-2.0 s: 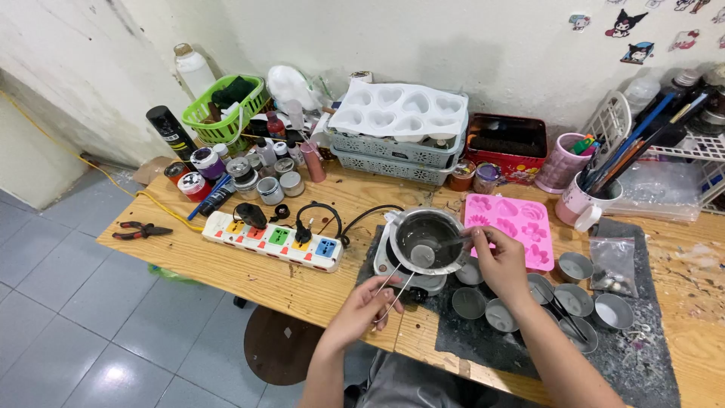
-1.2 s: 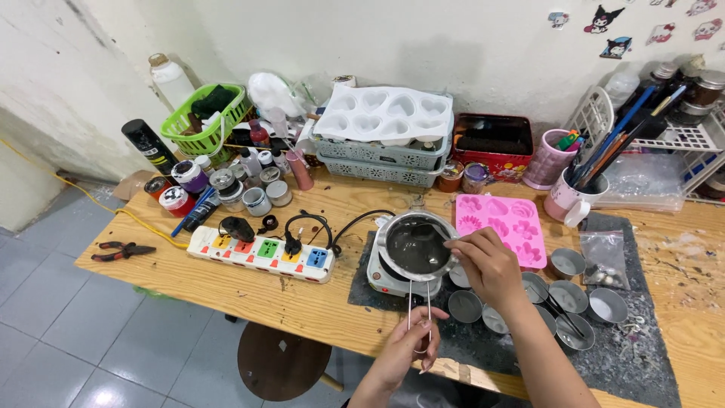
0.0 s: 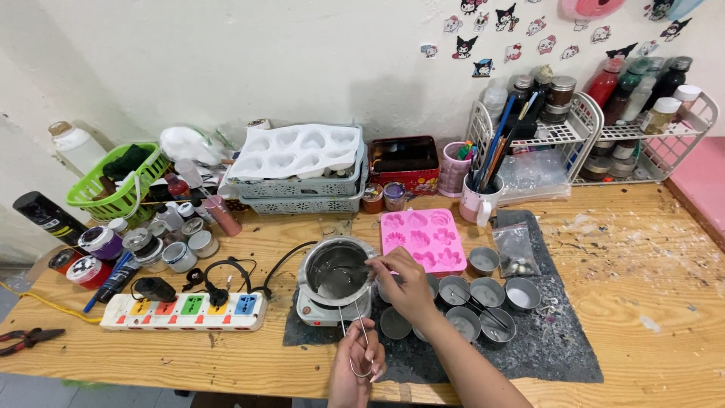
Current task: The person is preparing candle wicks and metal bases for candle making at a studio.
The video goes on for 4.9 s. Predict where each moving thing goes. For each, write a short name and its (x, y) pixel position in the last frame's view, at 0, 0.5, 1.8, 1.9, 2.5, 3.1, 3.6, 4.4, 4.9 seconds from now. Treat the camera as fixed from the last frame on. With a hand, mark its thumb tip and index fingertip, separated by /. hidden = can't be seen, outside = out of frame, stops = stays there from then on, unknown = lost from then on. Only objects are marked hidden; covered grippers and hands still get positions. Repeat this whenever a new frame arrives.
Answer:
metal spoon: (362, 269) (363, 258) (363, 267) (362, 269) (372, 272) (358, 252) (357, 248) (354, 252) (367, 265)
left hand: (350, 327)/(372, 324) (344, 328)/(375, 328) (355, 332)/(380, 334) (356, 331)/(382, 334) (358, 327)/(378, 330) (321, 330)/(332, 318) (310, 337)/(303, 313) stops
right hand: (376, 267)/(369, 263) (378, 271)/(375, 260) (384, 275)/(384, 273) (378, 280)/(377, 274) (380, 262)/(376, 261) (365, 255)/(367, 252) (374, 245)/(374, 241) (370, 251)/(369, 245) (372, 247)/(370, 254)

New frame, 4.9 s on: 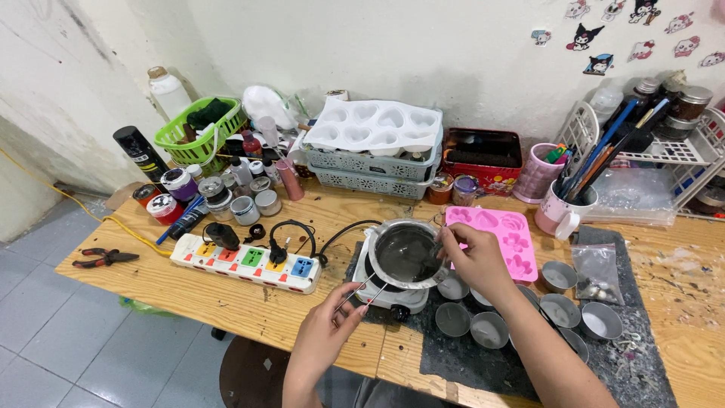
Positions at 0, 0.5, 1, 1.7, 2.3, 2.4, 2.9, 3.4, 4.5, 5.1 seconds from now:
metal spoon: (434, 252) (427, 242) (427, 244) (414, 251) (428, 259) (429, 259) (428, 251) (429, 252) (426, 250) (409, 245)
left hand: (365, 313)/(358, 288) (364, 314)/(358, 287) (363, 312)/(357, 286) (356, 311)/(353, 285) (350, 316)/(346, 288) (352, 315)/(348, 285) (353, 316)/(348, 287) (352, 316)/(348, 286) (354, 316)/(349, 287) (358, 308)/(351, 281)
right hand: (443, 234)/(437, 241) (443, 234)/(436, 232) (442, 247)/(434, 238) (427, 257)/(422, 249) (438, 248)/(436, 242) (440, 246)/(436, 247) (449, 232)/(441, 234) (444, 249)/(440, 245) (435, 255)/(435, 249) (432, 261)/(419, 249)

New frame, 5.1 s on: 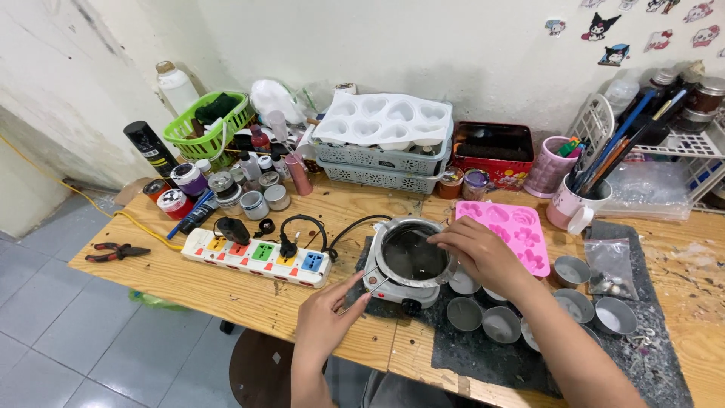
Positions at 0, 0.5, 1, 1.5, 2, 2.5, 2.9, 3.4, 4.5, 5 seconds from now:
metal spoon: (423, 236) (437, 249) (437, 240) (436, 255) (421, 243) (406, 232) (432, 256) (442, 249) (440, 245) (448, 246)
left hand: (371, 298)/(364, 271) (375, 297)/(362, 276) (376, 299)/(364, 279) (377, 298)/(363, 280) (394, 308)/(373, 295) (390, 309)/(370, 292) (387, 304)/(371, 290) (387, 305)/(370, 291) (389, 307)/(371, 287) (370, 300)/(356, 282)
right hand: (445, 252)/(433, 239) (477, 259)/(449, 252) (475, 258)/(446, 250) (451, 250)/(449, 244) (422, 234)/(432, 233) (436, 240)/(416, 235) (446, 262)/(444, 253) (481, 270)/(453, 256) (478, 260)/(447, 247) (465, 249)/(468, 240)

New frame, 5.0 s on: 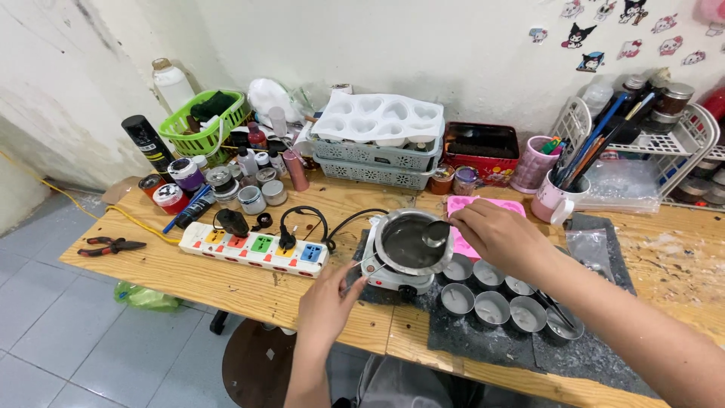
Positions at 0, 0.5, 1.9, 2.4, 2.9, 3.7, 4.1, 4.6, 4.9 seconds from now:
metal spoon: (441, 227) (442, 228) (431, 238) (425, 215) (435, 237) (436, 217) (427, 233) (425, 231) (428, 222)
left hand: (367, 283)/(352, 268) (363, 265)/(346, 256) (387, 290)/(369, 279) (379, 292)/(369, 267) stops
right hand: (456, 227)/(458, 220) (455, 227)/(460, 225) (444, 219)/(438, 226) (449, 219)/(444, 216) (453, 217)/(442, 226) (459, 222)/(455, 219) (439, 241)/(437, 236) (436, 241)/(433, 235) (443, 237)/(438, 229)

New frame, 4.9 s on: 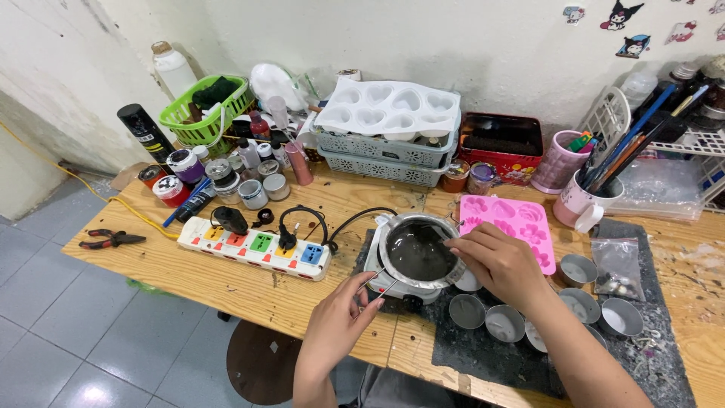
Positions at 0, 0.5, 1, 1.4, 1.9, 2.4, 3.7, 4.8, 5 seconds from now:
metal spoon: (439, 233) (446, 248) (444, 234) (450, 256) (445, 233) (424, 259) (437, 237) (446, 252) (445, 243)
right hand: (455, 251)/(450, 242) (474, 228)/(460, 232) (462, 248)/(458, 235) (462, 250)/(453, 250) (471, 263)/(458, 246) (445, 283)/(437, 267) (456, 257)/(455, 245) (464, 239)/(453, 240) (475, 234)/(465, 230)

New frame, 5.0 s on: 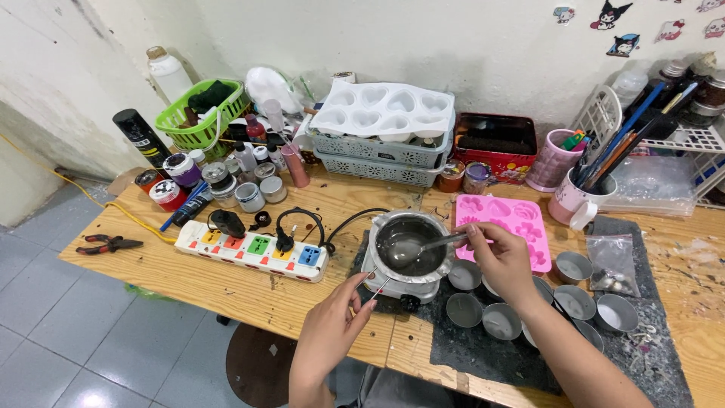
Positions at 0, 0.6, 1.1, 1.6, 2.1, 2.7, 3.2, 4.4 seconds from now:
right hand: (470, 232)/(461, 229) (458, 241)/(448, 240) (476, 230)/(464, 229) (475, 245)/(467, 238) (463, 241)/(453, 241) (468, 237)/(460, 232) (461, 255)/(457, 243) (478, 236)/(471, 233)

